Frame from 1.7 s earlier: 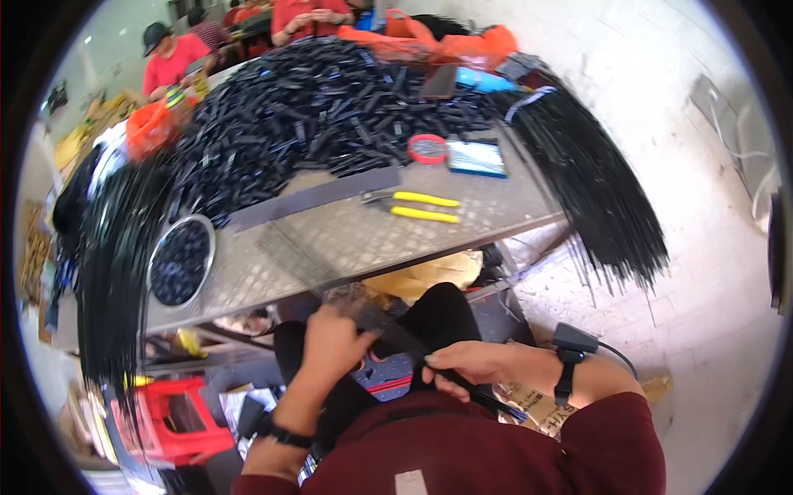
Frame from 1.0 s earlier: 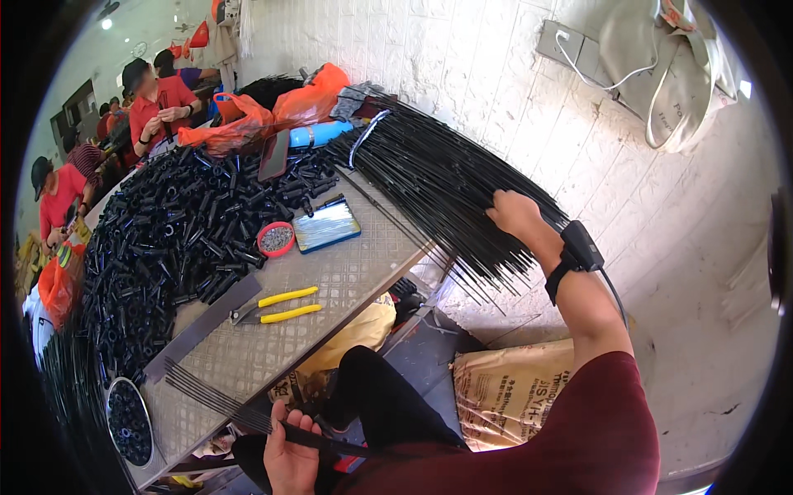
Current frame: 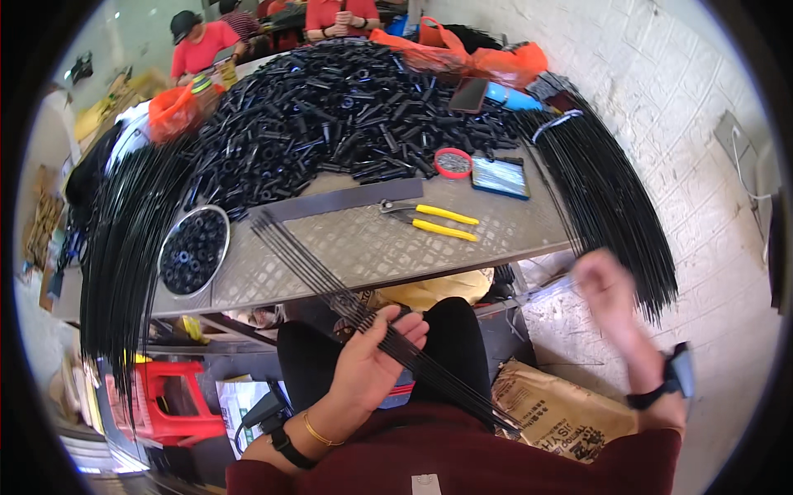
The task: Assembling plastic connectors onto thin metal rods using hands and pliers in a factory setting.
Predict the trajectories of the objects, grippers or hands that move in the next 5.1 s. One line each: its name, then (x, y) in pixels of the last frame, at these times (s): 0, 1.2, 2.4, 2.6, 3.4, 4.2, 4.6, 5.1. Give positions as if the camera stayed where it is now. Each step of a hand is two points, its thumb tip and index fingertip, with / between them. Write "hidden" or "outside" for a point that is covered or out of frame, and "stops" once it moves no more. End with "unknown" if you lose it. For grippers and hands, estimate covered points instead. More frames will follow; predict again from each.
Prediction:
bundle of thin black metal ribs: (392, 342) (353, 254) (322, 256) (321, 251) (343, 239) (319, 246) (303, 269) (307, 270)
left hand: (376, 318)/(397, 310) (378, 293)/(389, 282) (338, 288)/(340, 248) (338, 295)/(334, 240) (288, 270)/(304, 250) (293, 239)/(306, 203) (296, 245)/(312, 217) (297, 253)/(312, 220)
right hand: (579, 273)/(579, 275) (364, 87)/(326, 121) (336, 307)/(307, 304) (328, 307)/(307, 299) (485, 179)/(487, 173) (456, 167)/(454, 162) (371, 226)/(345, 210) (368, 232)/(345, 213)

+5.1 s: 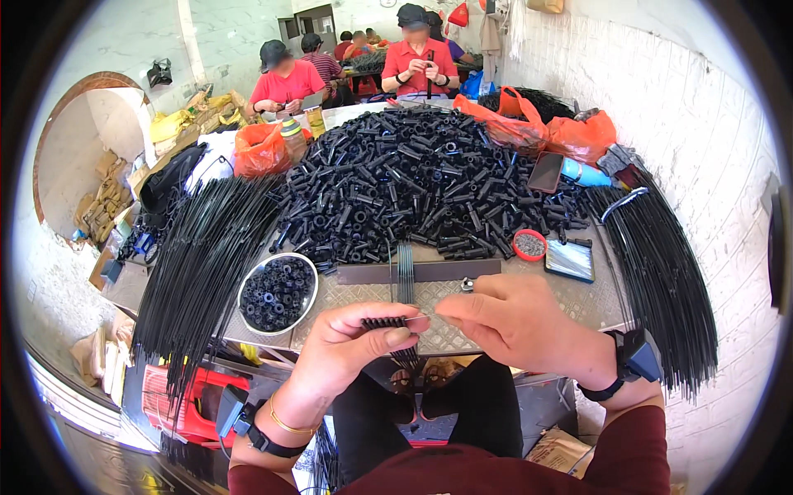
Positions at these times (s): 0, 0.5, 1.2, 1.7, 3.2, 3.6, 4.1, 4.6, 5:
bundle of thin black metal ribs: (405, 349) (403, 342) (400, 334) (395, 334) (401, 341) stops
thin silver wire: (418, 318) (414, 331) (393, 305) (373, 326) (353, 402) (400, 444) (413, 458) stops
thin silver wire: hidden hidden hidden hidden hidden (418, 243) (410, 248) (405, 246) (391, 246)
left hand: (399, 334)/(414, 308) (410, 343)/(425, 319) (331, 303)/(378, 267) (389, 382)/(390, 302) (411, 369)/(409, 312) (416, 360)/(409, 313) stops
right hand: (461, 326)/(446, 310) (459, 339)/(442, 322) (402, 362)/(386, 304) (385, 357)/(377, 334) (579, 255)/(580, 252) (446, 253)/(440, 248) (440, 252)/(431, 247) (433, 245)/(424, 243) (409, 245)/(405, 237)

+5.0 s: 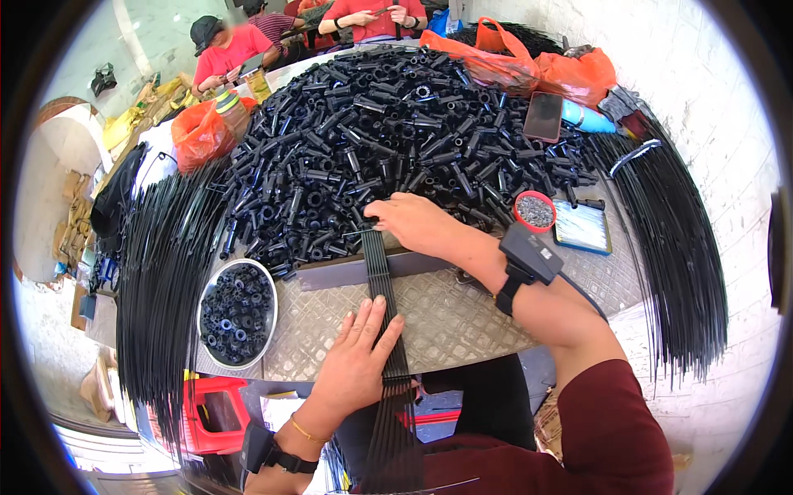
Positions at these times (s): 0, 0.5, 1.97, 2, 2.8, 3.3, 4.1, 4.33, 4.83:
bundle of thin black metal ribs: (393, 359) (393, 362) (396, 382) (397, 382) (397, 383) (397, 382) (398, 381) (395, 383) (390, 341)
thin silver wire: (424, 489) (403, 477) hidden hidden hidden hidden hidden hidden (377, 380)
thin silver wire: (359, 231) (363, 233) (366, 257) stops
thin silver wire: hidden hidden (384, 249) (384, 250) (375, 248) stops
left hand: (410, 376)/(397, 319) (412, 382)/(399, 322) (414, 403)/(404, 352) stops
right hand: (383, 227)/(377, 216) (581, 229)/(583, 225) (416, 245)/(404, 242) (416, 246)/(404, 242) (389, 242)/(385, 232) (386, 244)/(374, 243) (373, 233)/(358, 210) (439, 273)/(415, 232) (429, 266)/(414, 228)

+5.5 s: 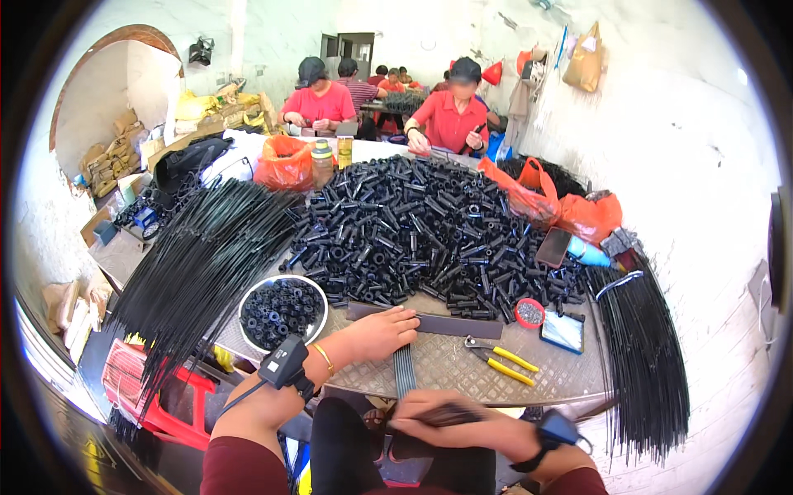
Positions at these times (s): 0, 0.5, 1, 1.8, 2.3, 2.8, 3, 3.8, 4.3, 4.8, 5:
bundle of thin black metal ribs: (406, 384) (489, 374) (331, 385) (463, 465) (436, 477) (423, 463) (424, 459) (442, 463) (440, 458) (438, 462) (436, 463)
thin silver wire: hidden hidden hidden hidden (439, 435) (419, 420) (419, 421) (447, 435) stops
thin silver wire: hidden hidden hidden hidden (430, 428) (414, 414) (416, 416) (447, 431) stops
left hand: (403, 342)/(414, 333) (403, 373)/(381, 352) outside (463, 469)/(463, 473) (448, 433)/(457, 443) (426, 422)/(433, 423) (427, 426)/(434, 426) (435, 292)/(436, 290) (372, 245)/(367, 239) (377, 288)/(378, 276) (371, 279)/(370, 270)

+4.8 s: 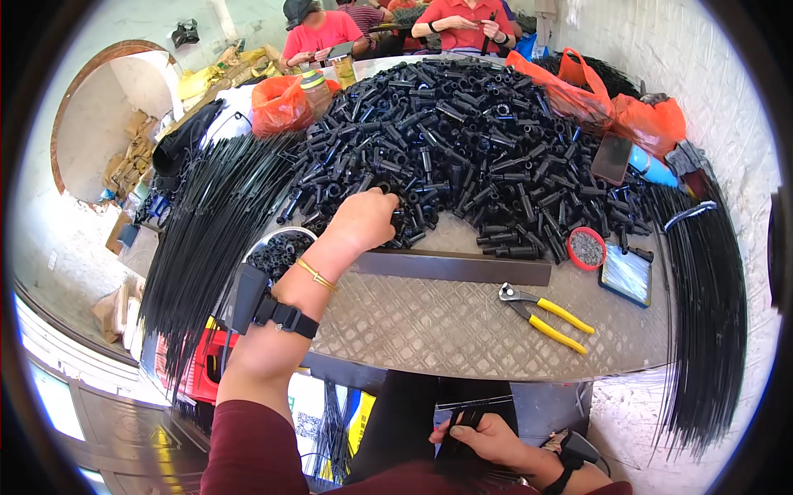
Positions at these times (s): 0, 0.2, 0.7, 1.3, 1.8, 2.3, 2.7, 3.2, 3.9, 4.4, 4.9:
bundle of thin black metal ribs: (461, 443) (459, 444) (448, 447) (432, 463) (428, 462) (427, 459) (425, 458) (427, 463) (427, 462) (427, 458) (428, 453)
thin silver wire: (475, 405) (472, 406) (453, 398) (432, 397) (422, 399) (424, 398) (426, 397) (423, 403) stops
thin silver wire: (473, 400) (471, 401) (454, 392) (432, 390) (420, 392) (423, 391) (426, 390) (421, 399) stops
long black plastic connector: hidden hidden (380, 312) (354, 387) (351, 389) (356, 389) (361, 390) (360, 411) (359, 404) (369, 395) (373, 396)
short black plastic connector: hidden hidden hidden (380, 387) (382, 387) (385, 387) (391, 389) (393, 394) (401, 397) (408, 397) (410, 399)
left hand: (388, 225)/(388, 210) (380, 216)/(377, 204) (391, 319)/(390, 308) (376, 385)/(381, 379) (378, 391)/(386, 379) (382, 394)/(386, 381) (385, 396)/(388, 388) (402, 420)/(397, 395) (400, 421)/(401, 388) (401, 418)/(403, 390) (407, 420)/(402, 402)
right hand: (453, 430)/(443, 429) (451, 430)/(441, 429) (436, 426)/(431, 426) (420, 431)/(420, 430) (413, 430)/(413, 429) (412, 428)/(412, 429) (412, 428)/(411, 429) (411, 435)/(408, 430) (411, 431)/(408, 431) (416, 426)/(407, 414) (419, 423)/(406, 407)

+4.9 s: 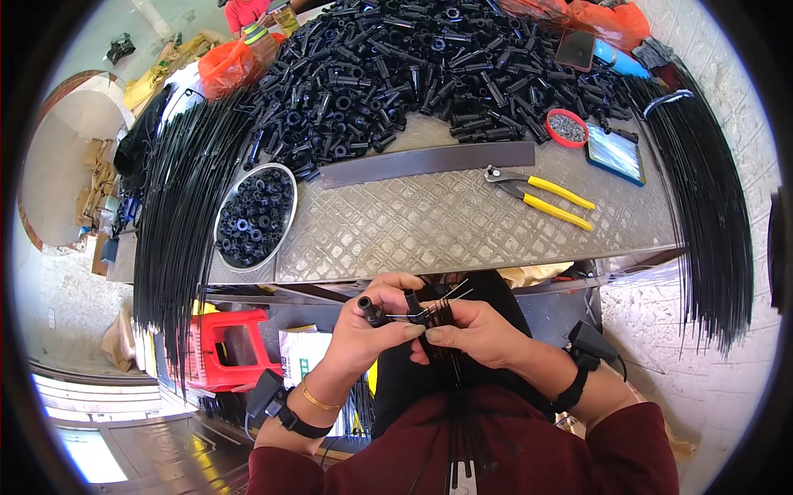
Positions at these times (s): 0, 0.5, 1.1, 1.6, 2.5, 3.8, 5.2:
bundle of thin black metal ribs: (449, 369) (449, 369) (438, 368) (439, 368) (438, 372) (437, 373) (413, 361)
thin silver wire: (432, 311) (431, 304) (409, 308) (407, 308) hidden hidden hidden
thin silver wire: (430, 306) (428, 299) (406, 304) (403, 304) hidden hidden hidden
long black plastic connector: (373, 312) (358, 263) (375, 267) (376, 278) (372, 297) (386, 303) (367, 277)
short black plastic connector: (414, 307) (411, 298) (395, 304) (395, 308) (393, 326) (410, 335) (395, 306)
left hand: (416, 332)/(406, 312) (352, 264)/(370, 246) (390, 277)/(386, 263) (393, 295)/(387, 281) (396, 342)/(376, 296) (414, 348)/(387, 264) (396, 314)/(385, 286)
right hand: (430, 333)/(412, 320) (429, 327)/(413, 315) (415, 326)/(403, 317) (414, 327)/(403, 320) (411, 338)/(401, 332) (421, 350)/(393, 320) (399, 331)/(408, 328)

